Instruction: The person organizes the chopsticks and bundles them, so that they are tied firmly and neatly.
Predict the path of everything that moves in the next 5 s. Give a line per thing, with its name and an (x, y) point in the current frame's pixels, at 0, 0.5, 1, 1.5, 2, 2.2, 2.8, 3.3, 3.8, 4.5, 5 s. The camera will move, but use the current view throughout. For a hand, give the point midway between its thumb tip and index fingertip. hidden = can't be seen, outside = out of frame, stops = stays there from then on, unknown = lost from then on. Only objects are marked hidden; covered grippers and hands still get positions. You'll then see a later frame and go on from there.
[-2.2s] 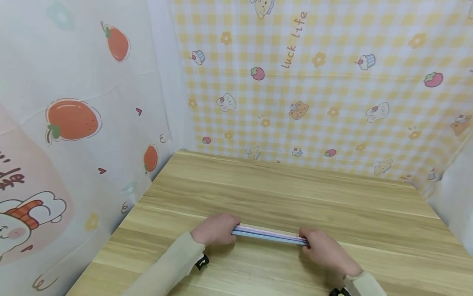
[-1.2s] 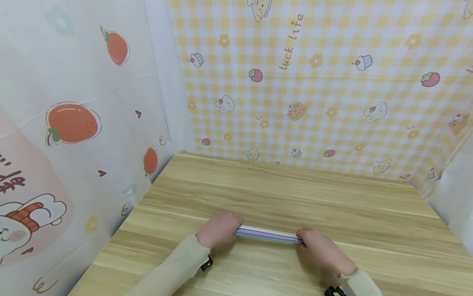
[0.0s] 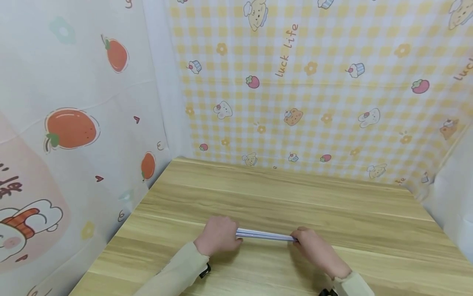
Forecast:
bundle of pastel chopsticks: (264, 235) (264, 233) (267, 232) (268, 232) (267, 231) (267, 231) (265, 229) (265, 228) (265, 227) (268, 224) (269, 224)
left hand: (232, 240) (230, 240) (229, 234) (239, 241) (232, 235) (231, 234) (227, 230) (226, 229) (224, 228) (227, 225) (228, 225)
right hand: (290, 246) (289, 242) (288, 218) (287, 216) (285, 216) (285, 216) (283, 215) (283, 213) (283, 214) (311, 239) (313, 259)

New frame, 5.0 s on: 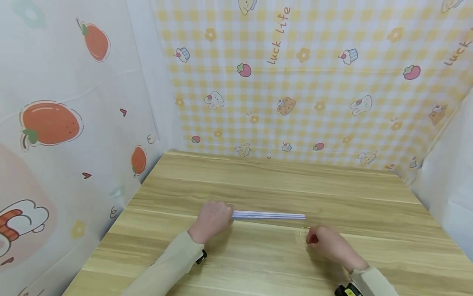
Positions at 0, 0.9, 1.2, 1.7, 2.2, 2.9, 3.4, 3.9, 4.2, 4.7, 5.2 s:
bundle of pastel chopsticks: (263, 215) (262, 218) (262, 220) (262, 221) (263, 220) (263, 217) (261, 210) (259, 207) (258, 207) (257, 206) (260, 213)
yellow rubber band: (306, 236) (309, 229) (309, 229) (306, 222) (301, 220) (285, 218) (284, 220) (282, 224) (282, 225) (287, 223) (292, 216)
right hand: (307, 247) (308, 235) (310, 236) (305, 224) (300, 223) (287, 225) (283, 234) (277, 244) (274, 233) (290, 219) (293, 208)

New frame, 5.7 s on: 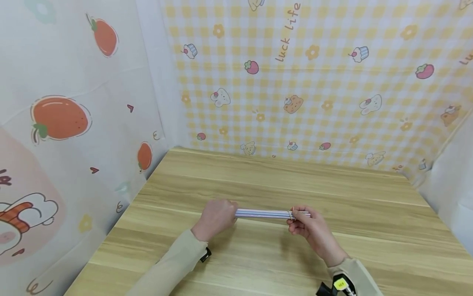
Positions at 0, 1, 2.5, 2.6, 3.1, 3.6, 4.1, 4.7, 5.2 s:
right hand: (290, 213) (295, 233) (298, 218) (294, 218) (292, 217) (295, 214) (291, 221) (283, 220) (287, 218)

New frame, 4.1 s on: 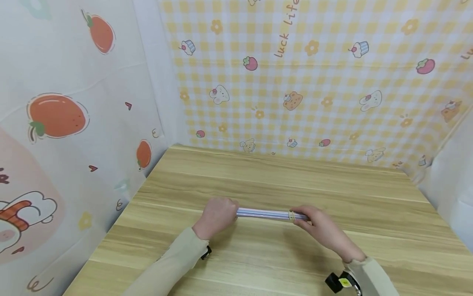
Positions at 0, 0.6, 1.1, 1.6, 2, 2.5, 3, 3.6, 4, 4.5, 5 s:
yellow rubber band: (291, 216) (288, 217) (287, 215) (289, 216) (286, 217) (284, 216) (280, 215) (282, 215) (282, 217) (280, 219) (278, 215)
right hand: (290, 218) (282, 217) (286, 215) (287, 221) (281, 220) (276, 216) (274, 213) (280, 220) (276, 221) (270, 220) (279, 221)

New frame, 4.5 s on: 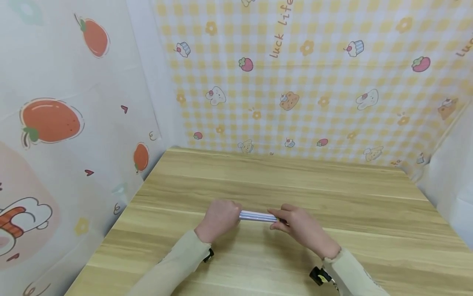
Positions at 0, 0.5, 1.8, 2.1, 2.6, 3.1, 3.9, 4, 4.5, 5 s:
yellow rubber band: (278, 220) (275, 217) (275, 221) (274, 217) (276, 216) (272, 217) (270, 214) (269, 214) (267, 214) (265, 215)
right hand: (267, 222) (277, 222) (264, 220) (275, 220) (272, 221) (264, 218) (269, 219) (267, 219) (260, 217) (254, 217)

